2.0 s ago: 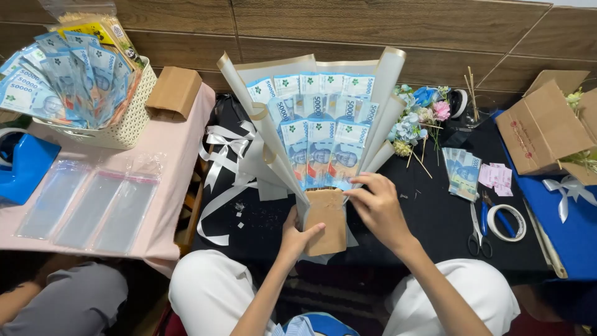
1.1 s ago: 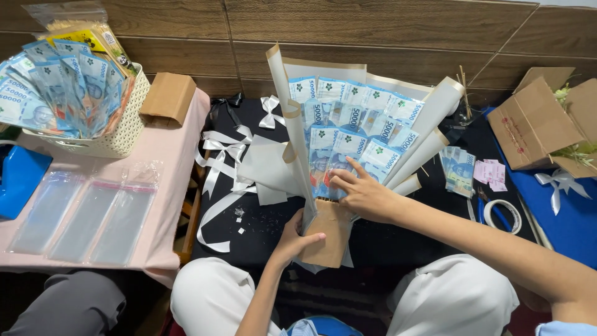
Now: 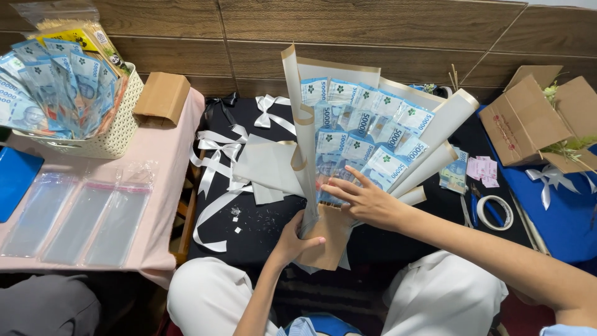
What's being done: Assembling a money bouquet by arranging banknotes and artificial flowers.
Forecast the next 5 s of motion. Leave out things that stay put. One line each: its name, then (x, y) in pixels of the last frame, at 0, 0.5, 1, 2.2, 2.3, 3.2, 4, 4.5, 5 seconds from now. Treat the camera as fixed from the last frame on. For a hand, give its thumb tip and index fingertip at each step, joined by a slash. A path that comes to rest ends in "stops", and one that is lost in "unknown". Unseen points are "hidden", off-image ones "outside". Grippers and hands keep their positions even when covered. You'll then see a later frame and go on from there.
money bouquet with blue banknotes in white wrapping: (351, 157) (333, 152) (337, 152) (339, 155) stops
right hand: (343, 207)/(349, 207) (371, 155)/(368, 147) (370, 154)/(375, 148) (363, 165)/(375, 157) (364, 165)/(376, 159) (365, 163)/(377, 160) (359, 210)/(352, 207) (349, 223)/(351, 203) (351, 227)/(351, 205)

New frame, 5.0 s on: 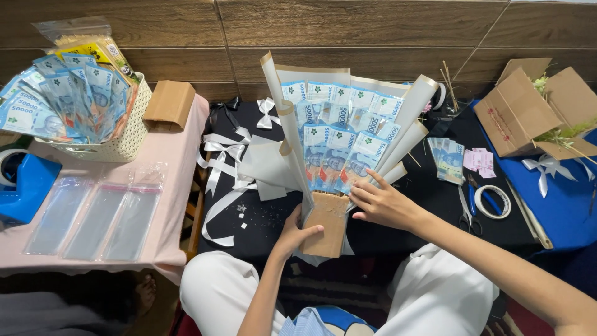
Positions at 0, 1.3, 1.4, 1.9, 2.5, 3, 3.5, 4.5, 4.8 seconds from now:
money bouquet with blue banknotes in white wrapping: (336, 153) (356, 159) (357, 160) (358, 160) (358, 159) (359, 161) stops
left hand: (330, 228)/(309, 201) (334, 240)/(320, 206) stops
right hand: (351, 216)/(350, 196) (358, 161)/(353, 149) (360, 161)/(353, 149) (360, 161)/(348, 153) (356, 159)/(348, 154) (357, 159)/(349, 154) (359, 159)/(351, 153) (342, 162)/(336, 159) (339, 161)/(333, 160)

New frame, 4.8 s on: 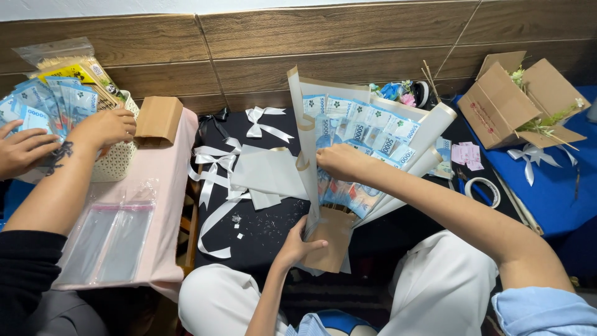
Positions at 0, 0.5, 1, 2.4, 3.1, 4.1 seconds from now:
money bouquet with blue banknotes in white wrapping: (351, 167) (354, 169) (355, 169) (355, 169) (354, 171) (304, 154)
left hand: (332, 245)/(318, 212) (333, 245)/(319, 212) (334, 245)/(320, 212) (335, 245)/(321, 213) (334, 247)/(319, 213) (312, 224)/(296, 203)
right hand: (330, 164)/(324, 163) (333, 159)/(328, 163) (334, 158)/(331, 163) (329, 156)/(334, 160) (331, 157)/(331, 160) (348, 201)/(348, 183)

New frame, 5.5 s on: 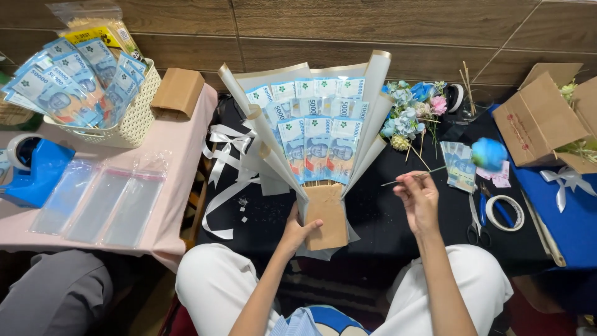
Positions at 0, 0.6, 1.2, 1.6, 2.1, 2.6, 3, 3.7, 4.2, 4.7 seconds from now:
money bouquet with blue banknotes in white wrapping: (315, 151) (329, 143) (325, 141) (327, 138) (318, 135) (302, 137) (293, 134) stops
blue artificial rose on a stem: (487, 154) (399, 124) (375, 118) (363, 126) (340, 110) (336, 113) (328, 125) (326, 129) (326, 139) (325, 142)
left hand: (329, 220)/(304, 196) (332, 223)/(313, 192) (328, 226)/(312, 201) (330, 220)/(313, 195) (329, 216)/(301, 187) (322, 211)/(293, 186) stops
right hand: (408, 177)/(409, 175) (348, 169)/(351, 183) (344, 176)/(345, 183) (343, 182)/(344, 188) (334, 163)/(335, 165) (329, 159)/(329, 163) (325, 169)/(327, 173) (326, 150)/(328, 153) (327, 159)/(326, 163) (327, 163)/(327, 170)

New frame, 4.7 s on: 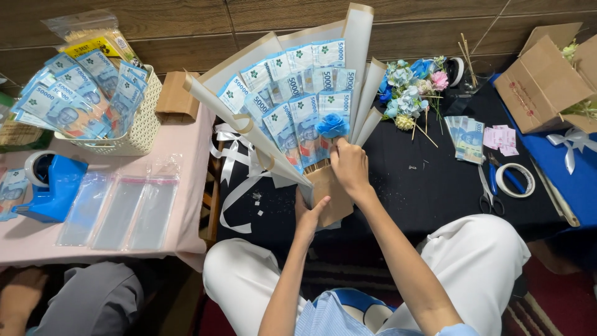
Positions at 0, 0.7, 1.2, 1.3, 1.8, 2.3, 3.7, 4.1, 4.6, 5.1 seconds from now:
money bouquet with blue banknotes in white wrapping: (300, 121) (305, 121) (305, 121) (307, 121) (313, 120) (315, 115) (330, 110) (335, 116) (337, 115) (341, 115)
blue artificial rose on a stem: (332, 127) (338, 124) (340, 126) (340, 127) (346, 124) (339, 129) (353, 115) (361, 114) (359, 121) (359, 132)
left hand: (334, 192)/(303, 176) (337, 194)/(307, 174) (338, 193)/(306, 175) (336, 193)/(305, 175) (339, 196)/(308, 174) (330, 197)/(302, 180) (352, 180)/(326, 168) (354, 186)/(327, 172) stops
right hand: (336, 148)/(337, 154) (340, 145)/(340, 153) (340, 147)/(339, 148) (340, 147)/(339, 148) (346, 146)/(342, 148) (339, 147)/(341, 156) (353, 137)/(351, 135) (356, 136)/(355, 133) (357, 142)/(355, 142) (360, 154)/(357, 153)

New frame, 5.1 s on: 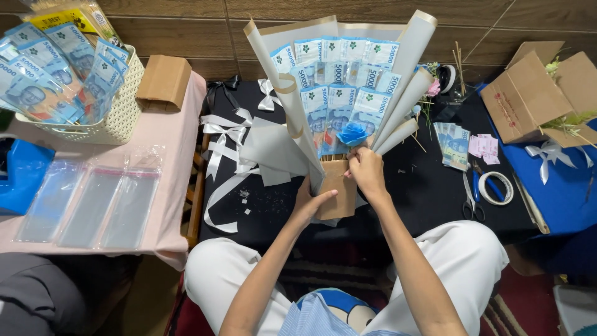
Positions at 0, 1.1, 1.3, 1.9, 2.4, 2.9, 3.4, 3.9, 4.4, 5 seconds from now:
money bouquet with blue banknotes in white wrapping: (338, 116) (329, 113) (328, 113) (324, 113) (325, 112) (324, 113) (321, 114) (322, 110) (312, 108) (300, 106)
blue artificial rose on a stem: (353, 134) (348, 140) (349, 140) (346, 141) (349, 141) (348, 139) (344, 129) (342, 127) (332, 124) (323, 121)
left hand: (346, 190)/(318, 169) (347, 186)/(312, 167) (346, 187)/(311, 167) (342, 190)/(313, 169) (347, 191)/(314, 169) (346, 191)/(316, 168) (342, 180)/(312, 165) (331, 175)/(318, 166) (327, 170)/(314, 163) (322, 169)/(310, 165)
right hand: (353, 156)/(350, 155) (347, 155)/(342, 161) (345, 154)/(342, 161) (342, 154)/(341, 154) (347, 151)/(345, 154) (345, 149)/(345, 151) (414, 184)/(410, 182) (431, 129)/(428, 123) (424, 127)/(424, 125) (422, 122)/(422, 120)

